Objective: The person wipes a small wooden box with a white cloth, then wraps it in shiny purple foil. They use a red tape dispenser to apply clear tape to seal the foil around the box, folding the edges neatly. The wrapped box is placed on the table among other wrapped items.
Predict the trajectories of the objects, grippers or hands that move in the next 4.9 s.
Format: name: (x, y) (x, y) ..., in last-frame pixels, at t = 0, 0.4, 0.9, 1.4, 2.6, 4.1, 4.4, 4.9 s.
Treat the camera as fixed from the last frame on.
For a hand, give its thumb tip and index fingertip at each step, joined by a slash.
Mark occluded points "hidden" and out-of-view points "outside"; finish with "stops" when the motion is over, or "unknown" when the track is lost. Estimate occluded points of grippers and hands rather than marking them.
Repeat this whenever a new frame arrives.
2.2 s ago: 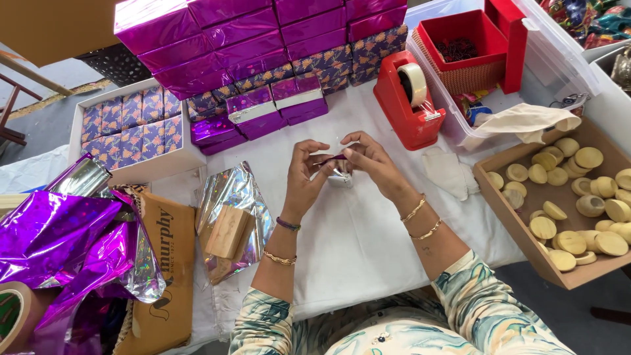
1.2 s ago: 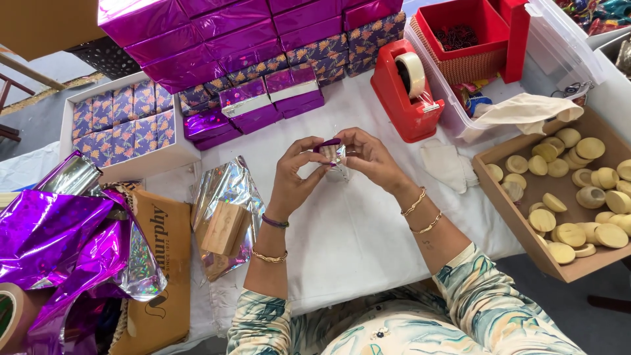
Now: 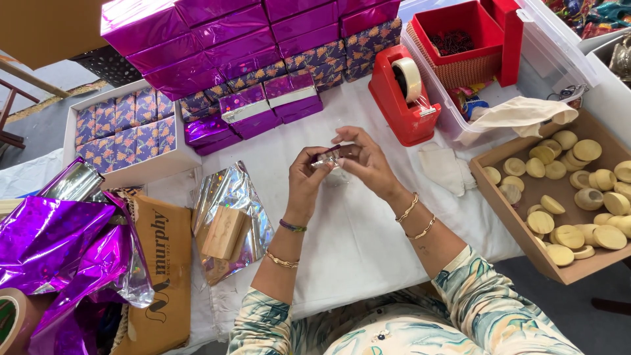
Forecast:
left hand: (331, 163)/(328, 151) (328, 160)/(319, 148) (329, 160)/(307, 151) (328, 159)/(323, 160) (330, 164)/(329, 158) (331, 168)/(330, 156) (335, 166)/(332, 141) (340, 168)/(335, 152)
right hand: (340, 161)/(338, 132) (333, 163)/(333, 137) (336, 158)/(342, 145) (336, 157)/(347, 144) (341, 153)/(337, 145) stops

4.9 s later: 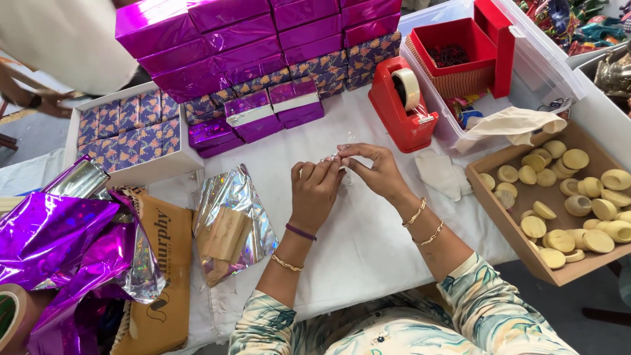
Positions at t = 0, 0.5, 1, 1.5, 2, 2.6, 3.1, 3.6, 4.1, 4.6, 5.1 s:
strip of clear tape: hidden hidden hidden hidden hidden (420, 109) (427, 99) (431, 118) (426, 124) (425, 138) (330, 163)
left hand: (342, 174)/(337, 158) (341, 173)/(335, 158) (341, 173)/(336, 157) (341, 172)/(335, 154) (341, 170)/(334, 159) (341, 169)/(335, 157) (342, 170)/(335, 157) (340, 169)/(333, 156) (338, 170)/(325, 156) (330, 167)/(323, 159) (315, 174)/(316, 155)
right hand: (345, 162)/(340, 155) (363, 161)/(365, 134) (350, 147)/(358, 134) (341, 154)/(350, 142) (348, 154)/(350, 158) (436, 97)/(438, 94) (433, 101)/(433, 104) (433, 127)/(445, 110) (428, 128)/(441, 131) (423, 136)/(432, 141) (338, 170)/(345, 157)

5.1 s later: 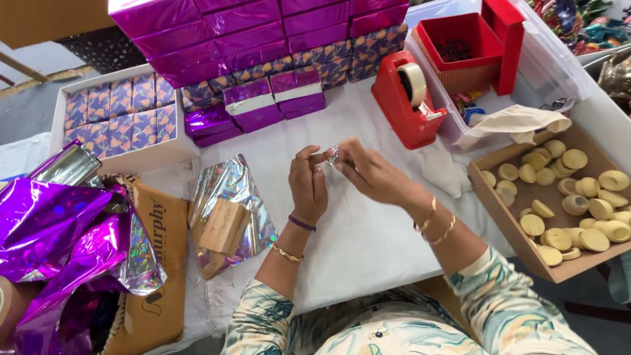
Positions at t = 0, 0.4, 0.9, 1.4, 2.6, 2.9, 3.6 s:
left hand: (316, 167)/(318, 147) (315, 167)/(317, 148) (316, 170)/(316, 152) (328, 155)/(330, 150) (340, 196)/(326, 148) (327, 185)/(319, 153) (306, 153)/(314, 161)
right hand: (340, 163)/(348, 151) (336, 150)/(335, 137) (337, 159)/(347, 131) (337, 164)/(344, 141) (356, 183)/(343, 136) (354, 181)/(345, 144) (351, 170)/(346, 144)

